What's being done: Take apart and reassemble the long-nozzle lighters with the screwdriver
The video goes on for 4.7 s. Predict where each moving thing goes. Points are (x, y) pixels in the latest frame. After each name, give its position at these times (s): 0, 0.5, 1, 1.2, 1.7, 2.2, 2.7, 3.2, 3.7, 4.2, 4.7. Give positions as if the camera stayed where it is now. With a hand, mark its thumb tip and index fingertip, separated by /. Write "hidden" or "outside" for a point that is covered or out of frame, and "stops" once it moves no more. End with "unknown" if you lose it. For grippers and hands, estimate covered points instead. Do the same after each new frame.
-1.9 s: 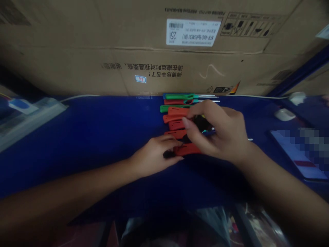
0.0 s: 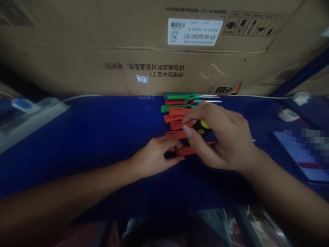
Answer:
black and yellow screwdriver: (199, 129) (194, 126) (193, 125) (199, 125) (202, 125) (201, 129) (200, 126) (197, 128) (198, 128) (198, 129) (208, 115)
red long-nozzle lighter: (190, 150) (189, 150) (190, 149) (191, 149) (192, 150) (190, 151) (189, 151) (189, 151) (189, 150) (190, 150) (199, 149)
right hand: (188, 134)/(183, 123) (187, 132)/(181, 121) (189, 131)/(180, 112) (190, 130)/(185, 119) (193, 129)/(189, 121) (192, 132)/(190, 124) (190, 131)/(189, 122) (188, 135)/(190, 122) (189, 137)/(184, 116) (189, 139)/(186, 123) (202, 118)/(200, 113)

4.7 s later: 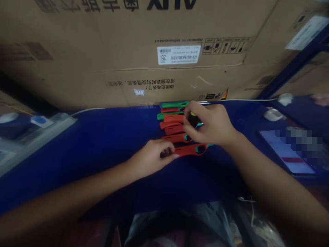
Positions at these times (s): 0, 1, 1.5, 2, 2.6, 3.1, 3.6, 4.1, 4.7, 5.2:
black and yellow screwdriver: (193, 120) (191, 122) (189, 122) (197, 114) (187, 120) (191, 120) (180, 122) (172, 123) (173, 119) (171, 120)
left hand: (178, 157)/(175, 155) (161, 129)/(156, 131) (148, 126)/(145, 126) (148, 123)/(147, 121) (175, 150)/(175, 139) (175, 149)/(176, 139) (175, 150)/(175, 141) stops
right hand: (188, 123)/(187, 119) (186, 124)/(185, 120) (185, 121)/(184, 118) (191, 114)/(191, 112) (179, 120)/(182, 117) (184, 119)/(186, 118) (167, 120)/(178, 121) (170, 127)/(162, 121) (166, 120)/(167, 116) (167, 124)/(165, 118)

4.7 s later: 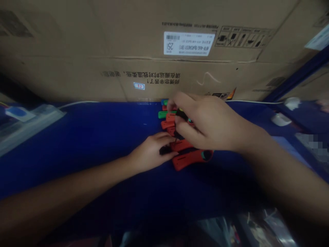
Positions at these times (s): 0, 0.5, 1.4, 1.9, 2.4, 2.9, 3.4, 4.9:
black and yellow screwdriver: (180, 119) (178, 121) (181, 126) (183, 127) (183, 124) (183, 125) (182, 121) (181, 126)
red long-nozzle lighter: (182, 145) (181, 147) (179, 148) (178, 149) (179, 148) (177, 149) (181, 147) (176, 148)
right hand: (172, 121)/(173, 116) (173, 126)/(171, 118) (170, 128)/(175, 123) (171, 132)/(178, 128) (173, 128)/(175, 124) (172, 130)/(177, 125) (173, 125)/(177, 118) (172, 132)/(174, 125)

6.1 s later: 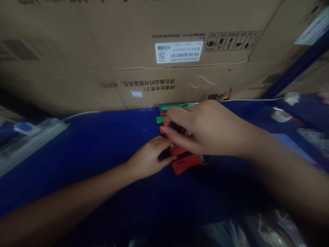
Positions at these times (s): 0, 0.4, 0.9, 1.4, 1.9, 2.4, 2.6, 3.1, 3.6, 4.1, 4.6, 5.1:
black and yellow screwdriver: (176, 128) (174, 131) (174, 130) (175, 129) (175, 129) (176, 128) (180, 125) (188, 118) (190, 118) (188, 117) (188, 117) (184, 113)
red long-nozzle lighter: (180, 150) (175, 153) (176, 153) (175, 152) (176, 152) (177, 151) (182, 149) (188, 150) stops
red long-nozzle lighter: hidden hidden hidden hidden hidden hidden hidden (178, 136) (178, 136) (178, 136) (178, 135) (183, 139)
left hand: (176, 157)/(176, 149) (176, 157)/(176, 148) (176, 156)/(175, 150) (176, 157)/(175, 150) (176, 157)/(176, 149) (175, 157)/(174, 151) (175, 157)/(175, 150) (174, 152)/(175, 151) (169, 140)/(166, 140) (145, 127)/(142, 131) (167, 134)/(167, 132) (174, 146)/(176, 138)
right hand: (168, 133)/(169, 125) (166, 136)/(169, 129) (168, 139)/(168, 127) (170, 136)/(169, 124) (172, 134)/(170, 124) (174, 135)/(170, 121) (176, 128)/(173, 117) (183, 119)/(187, 117) (184, 120)/(188, 117) (184, 120)/(186, 117) (183, 121)/(184, 118) (180, 117)/(178, 116)

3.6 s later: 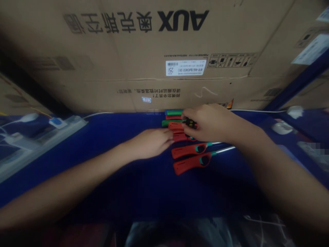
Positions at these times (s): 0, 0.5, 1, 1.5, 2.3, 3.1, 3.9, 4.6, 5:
black and yellow screwdriver: (191, 123) (189, 122) (189, 122) (185, 118) (183, 122) (175, 119) (174, 120) (179, 119) (179, 120)
left hand: (172, 141)/(169, 142) (151, 129)/(148, 132) (170, 136)/(170, 134) (176, 147)/(178, 140) (176, 147)/(179, 141) (176, 148)/(179, 141) (175, 148)/(179, 141) stops
right hand: (185, 124)/(189, 123) (185, 125)/(188, 123) (185, 125)/(186, 123) (182, 122)/(181, 121) (180, 125)/(179, 123) (170, 119)/(170, 116) (174, 124)/(169, 117) (174, 122)/(174, 120) (173, 123)/(173, 121)

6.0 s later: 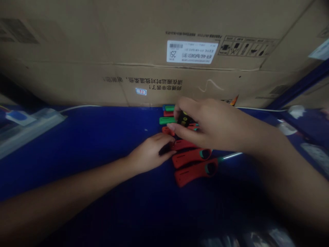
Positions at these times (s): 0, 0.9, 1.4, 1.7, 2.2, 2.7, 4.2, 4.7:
black and yellow screwdriver: (184, 120) (179, 123) (181, 121) (179, 120) (180, 121) (181, 122) (184, 125) (198, 115)
right hand: (178, 125)/(178, 121) (175, 131)/(174, 124) (176, 125)/(177, 123) (174, 128)/(175, 122) (174, 127)/(176, 121) (176, 128)/(178, 125) (180, 131)/(177, 124) (191, 118)/(198, 121)

